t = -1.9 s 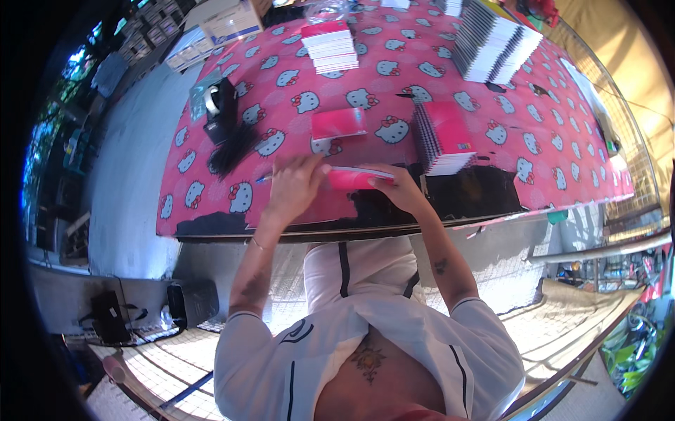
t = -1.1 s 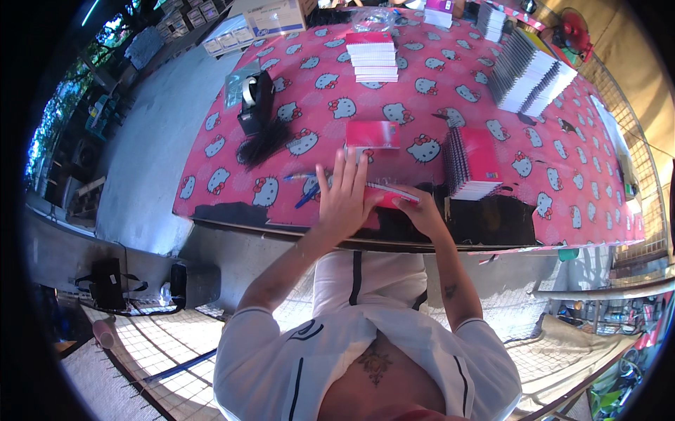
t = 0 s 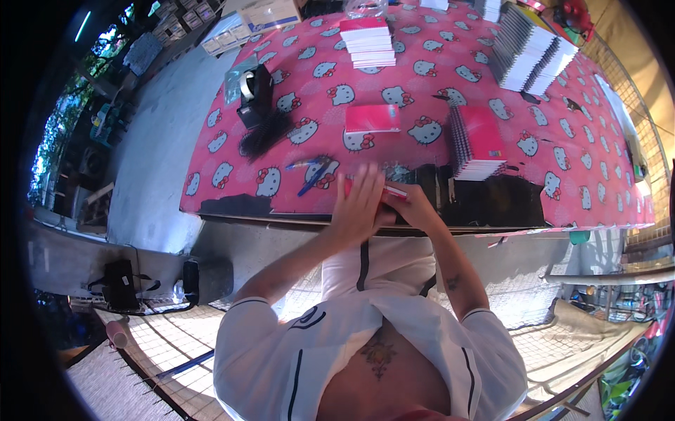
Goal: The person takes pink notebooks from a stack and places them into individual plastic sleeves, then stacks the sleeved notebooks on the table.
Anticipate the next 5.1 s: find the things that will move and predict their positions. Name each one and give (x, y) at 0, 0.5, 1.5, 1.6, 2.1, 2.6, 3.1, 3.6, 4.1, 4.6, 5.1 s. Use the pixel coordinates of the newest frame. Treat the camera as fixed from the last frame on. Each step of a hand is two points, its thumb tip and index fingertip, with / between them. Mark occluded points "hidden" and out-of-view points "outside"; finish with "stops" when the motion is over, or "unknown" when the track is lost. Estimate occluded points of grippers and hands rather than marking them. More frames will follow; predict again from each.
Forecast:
pink notebook: (386, 192) (374, 187) (376, 185) (378, 185) (380, 184) (432, 137) (480, 130) stops
pink notebook: (372, 118) (372, 118) (372, 118) (372, 118) (372, 118) (372, 118) (372, 118) (387, 131) (396, 178) stops
blue-handled pliers: (314, 173) (314, 173) (353, 201) (354, 202) (349, 190) (310, 167) stops
left hand: (394, 217)/(379, 175) (408, 218)/(394, 174) (342, 192)/(354, 190) (344, 191)/(358, 191) (349, 194)/(348, 177) (415, 119)/(417, 101) (445, 101)/(444, 93) (377, 145)/(380, 134) (281, 136)/(278, 127) (283, 128)/(272, 120) (265, 116)/(258, 108)
right hand: (383, 197)/(377, 183) (390, 202)/(383, 186) (383, 180)/(382, 169) (383, 181)/(382, 170) (384, 178)/(383, 169) (445, 144)/(451, 118) (491, 137)/(501, 122) (430, 170)/(441, 141) (403, 181)/(409, 167) stops

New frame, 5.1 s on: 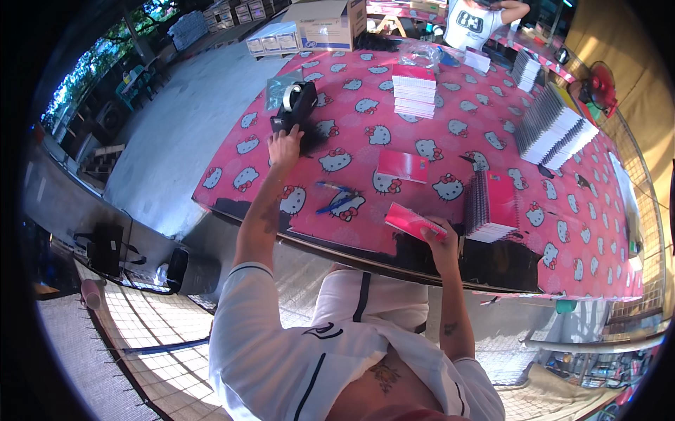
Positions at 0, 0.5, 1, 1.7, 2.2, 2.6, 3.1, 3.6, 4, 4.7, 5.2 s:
pink notebook: (415, 223) (415, 225) (413, 225) (412, 227) (418, 227) (412, 235) (409, 236) (410, 239) (407, 238) (403, 230) (409, 239)
left hand: (301, 134)/(296, 124) (328, 169)/(329, 154) (377, 213)/(379, 204) (393, 214)/(397, 192) (402, 245)/(397, 206) (410, 233)/(400, 188) (403, 243)/(403, 225) (407, 246)/(404, 214) (411, 257)/(407, 217) (421, 268)/(420, 226) (395, 245)/(402, 224)
right hand: (422, 229)/(425, 221) (421, 231)/(421, 219) (419, 231)/(418, 220) (420, 232)/(419, 220) (421, 229)/(420, 216) (413, 235)/(412, 219) (411, 241)/(409, 228) (408, 242)/(406, 230) (405, 242)/(404, 228) (409, 244)/(407, 231) (405, 245)/(409, 221)

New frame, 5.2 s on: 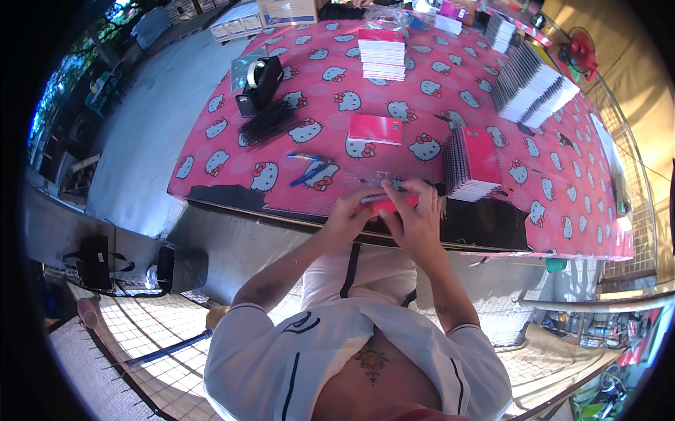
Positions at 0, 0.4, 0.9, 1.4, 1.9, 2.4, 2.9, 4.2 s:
pink notebook: (388, 202) (380, 185) (380, 184) (383, 185) (482, 153) stops
pink notebook: (376, 129) (376, 129) (376, 129) (376, 129) (376, 129) (379, 128) (401, 191) (376, 196)
blue-handled pliers: (312, 167) (311, 169) (358, 202) (306, 165) stops
left hand: (375, 210)/(381, 188) (321, 173)/(322, 152) (348, 186)/(360, 190) (365, 182)/(373, 164) (475, 160)/(471, 143) (413, 135)/(413, 123) (380, 184)/(395, 170) (303, 136)/(304, 122)
right hand: (384, 209)/(387, 183) (384, 181)/(385, 172) (385, 181)/(386, 173) (395, 178)/(398, 168) (500, 178)/(500, 170) (494, 181)/(503, 170) (401, 196)/(415, 171) (386, 203)/(385, 189)

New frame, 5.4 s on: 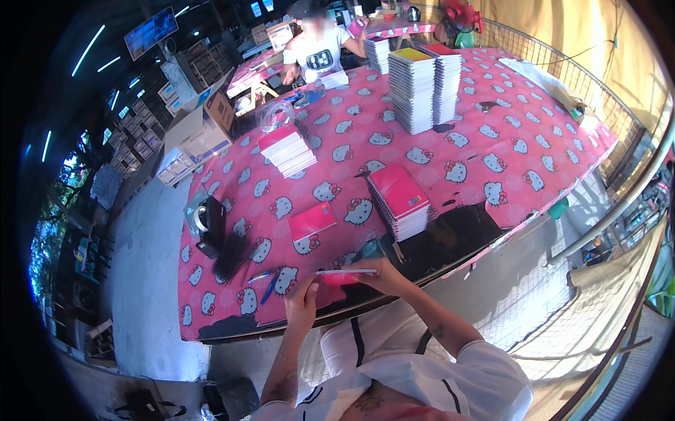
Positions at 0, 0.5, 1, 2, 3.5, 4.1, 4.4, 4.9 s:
pink notebook: (346, 277) (346, 276) (349, 276) (352, 273) (352, 268) (345, 268) (343, 268) (340, 264)
left hand: (313, 285)/(311, 275) (313, 283)/(312, 275) (317, 283)/(313, 275) (313, 280)/(311, 272) (359, 292)/(332, 260) (371, 296)/(346, 264) (375, 292)/(351, 259) (351, 271)/(343, 253)
right hand: (357, 278)/(345, 267) (357, 277)/(346, 267) (360, 277)/(349, 266) (361, 276)/(352, 265) (353, 274)/(345, 261) (352, 278)/(344, 263) (352, 276)/(345, 255) (350, 271)/(344, 242)

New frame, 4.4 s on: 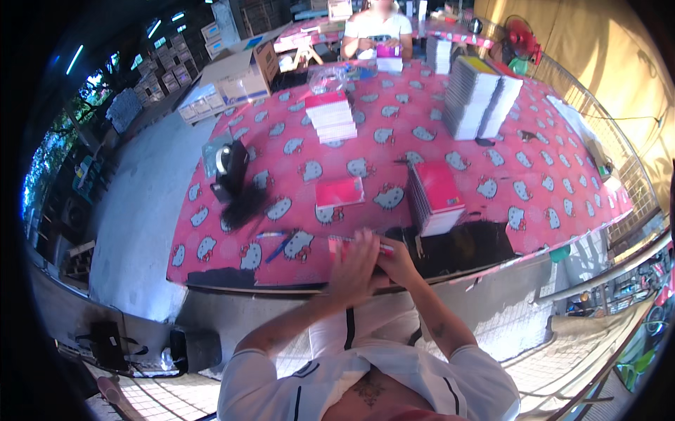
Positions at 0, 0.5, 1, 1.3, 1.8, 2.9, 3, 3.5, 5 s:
pink notebook: (361, 247) (363, 243) (361, 264) (366, 248) (362, 246) (440, 167) (439, 180) stops
pink notebook: (340, 192) (340, 192) (340, 192) (340, 192) (340, 192) (340, 192) (340, 192) (340, 192) (372, 246)
blue-handled pliers: (278, 242) (278, 242) (278, 242) (278, 242) (344, 268) (289, 244) stops
left hand: (386, 280)/(372, 240) (371, 253)/(370, 233) (363, 252)/(361, 236) (308, 238)/(301, 219) (333, 255)/(348, 259) (429, 153)/(429, 142) (431, 161)/(430, 155) (431, 156)/(421, 164) (310, 234)/(307, 220)
right hand: (367, 257)/(365, 235) (367, 252)/(368, 222) (382, 255)/(373, 225) (375, 246)/(379, 236) (362, 244)/(363, 237) (455, 176)/(458, 159) (453, 182)/(456, 168) (430, 186)/(431, 184) (375, 249)/(375, 240)

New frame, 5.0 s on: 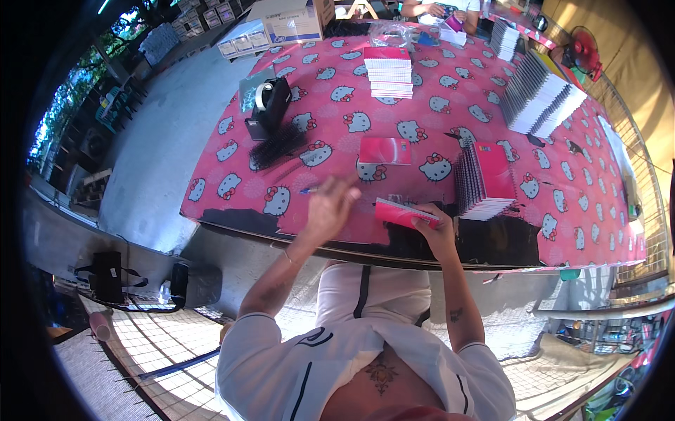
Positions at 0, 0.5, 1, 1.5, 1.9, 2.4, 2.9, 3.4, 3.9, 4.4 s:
pink notebook: (406, 215) (405, 214) (406, 214) (402, 215) (401, 217) (420, 213) (416, 220) (407, 218) (406, 220) (397, 198)
left hand: (348, 188)/(348, 173) (365, 205)/(366, 195) (367, 201)/(365, 195) (377, 207)/(379, 197) (379, 208)/(379, 191) (406, 233)/(397, 189) (413, 240)/(404, 193) (402, 234)/(404, 207) (414, 244)/(410, 203) (384, 221)/(388, 199)
right hand: (411, 219)/(413, 209) (411, 219)/(413, 211) (411, 220)/(412, 212) (410, 222)/(407, 209) (409, 223)/(406, 209) (420, 221)/(420, 206) (414, 225)/(412, 208) (402, 224)/(399, 209) (403, 227)/(399, 212) (397, 226)/(406, 197)

